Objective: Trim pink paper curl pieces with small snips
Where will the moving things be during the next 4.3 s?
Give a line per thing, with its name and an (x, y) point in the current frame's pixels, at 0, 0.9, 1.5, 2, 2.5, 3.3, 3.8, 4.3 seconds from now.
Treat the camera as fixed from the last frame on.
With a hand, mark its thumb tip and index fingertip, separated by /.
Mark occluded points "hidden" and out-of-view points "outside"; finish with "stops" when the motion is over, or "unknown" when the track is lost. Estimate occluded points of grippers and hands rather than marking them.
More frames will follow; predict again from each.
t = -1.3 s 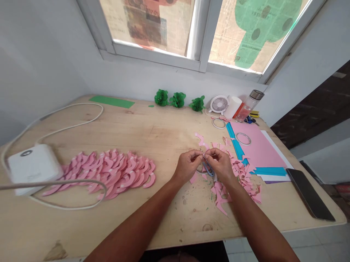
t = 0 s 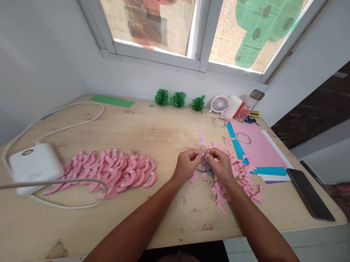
pink paper curl piece: (202, 142) (202, 141) (204, 143) (206, 144) (207, 146) stops

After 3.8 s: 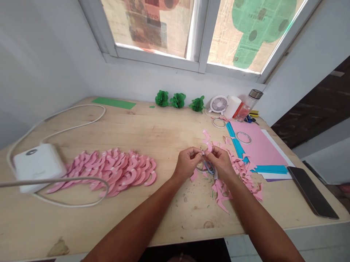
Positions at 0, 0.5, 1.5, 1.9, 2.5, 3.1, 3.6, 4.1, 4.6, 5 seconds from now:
pink paper curl piece: (208, 143) (208, 144) (207, 145) (205, 144) (206, 143) (199, 148) (197, 146) (188, 144) (184, 144) (182, 143)
small dark snips: (208, 165) (208, 165) (208, 165) (208, 165) (208, 165) (208, 165) (208, 165) (208, 165) (203, 157) (207, 151)
left hand: (203, 155)/(204, 157) (203, 153)/(204, 157) (203, 155)/(204, 157) (204, 155)/(202, 158) (201, 150)/(202, 151) (201, 151)/(198, 142) (202, 151)/(200, 147) (191, 145)/(189, 144) (188, 143)/(188, 143) (184, 143)/(185, 139)
right hand: (206, 152)/(207, 157) (205, 152)/(206, 156) (204, 154)/(207, 157) (205, 153)/(207, 157) (209, 150)/(208, 155) (199, 158)/(204, 162) (205, 154)/(205, 160) (211, 152)/(212, 157) (202, 161)/(203, 155) (207, 156)/(206, 148)

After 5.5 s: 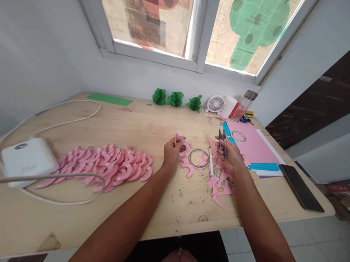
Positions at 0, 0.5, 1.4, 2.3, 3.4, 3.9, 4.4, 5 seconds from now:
pink paper curl piece: (181, 141) (181, 142) (181, 142) (182, 141) (181, 142) (180, 141) (177, 141) (191, 148)
small dark snips: (223, 143) (235, 138) (257, 136) (239, 135) (201, 161) (199, 160) (204, 145) (212, 146)
thin white tape roll: (199, 158) (199, 158) (199, 158) (199, 158) (199, 158) (199, 158) (193, 144) (200, 148)
left hand: (184, 142)/(185, 139) (185, 143)/(185, 140) (184, 143)/(185, 141) (185, 143)/(186, 141) (183, 142)/(185, 141) (182, 142)/(183, 140) (180, 144)/(182, 140) (199, 151)/(198, 149)
right hand: (220, 142)/(217, 138) (228, 139)/(226, 139) (245, 134)/(242, 136) (236, 138)/(236, 138) (196, 164)/(194, 163) (201, 164)/(198, 164) (202, 149)/(199, 149) (206, 148)/(203, 149)

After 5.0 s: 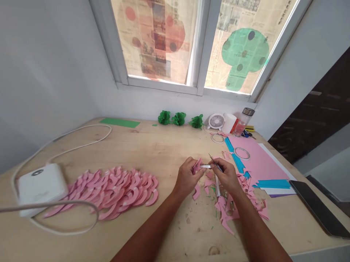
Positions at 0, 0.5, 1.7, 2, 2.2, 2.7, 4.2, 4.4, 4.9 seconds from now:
pink paper curl piece: (196, 167) (202, 172) (191, 165) (188, 166) (188, 163) (189, 164) (196, 169) stops
thin white tape roll: (206, 167) (206, 164) (201, 157) (198, 155) (197, 155) (201, 157) stops
left hand: (205, 170)/(204, 168) (211, 175)/(212, 177) (205, 165)/(204, 166) (202, 162)/(200, 168) (200, 161)/(200, 164) (201, 163)/(201, 162) (207, 170)/(207, 170) stops
right hand: (212, 166)/(209, 167) (210, 165)/(208, 166) (210, 162)/(206, 160) (207, 166)/(202, 167) (212, 162)/(208, 161) (209, 165)/(205, 164) (211, 164)/(211, 159) (211, 165)/(211, 160) (211, 165)/(212, 164)

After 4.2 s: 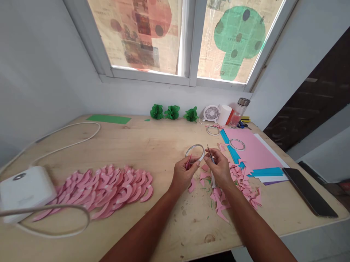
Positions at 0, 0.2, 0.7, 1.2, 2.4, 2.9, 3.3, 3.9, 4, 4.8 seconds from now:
pink paper curl piece: (189, 163) (189, 163) (190, 164) (190, 163) (187, 161) (187, 160) (183, 157) stops
small dark snips: (211, 155) (211, 155) (212, 154) (213, 154) (213, 156) (216, 153) (206, 155) stops
left hand: (200, 163)/(201, 163) (201, 164)/(201, 163) (200, 164)/(201, 164) (199, 163)/(200, 163) (196, 160)/(198, 154) (195, 160)/(197, 155) (192, 157)/(193, 152) stops
right hand: (205, 158)/(205, 152) (205, 158)/(205, 153) (205, 158)/(206, 157) (207, 156)/(208, 155) (206, 157)/(206, 159) (210, 154)/(210, 149) (206, 154)/(201, 157) (204, 155)/(201, 161) (205, 155)/(201, 161) (205, 155)/(201, 158)

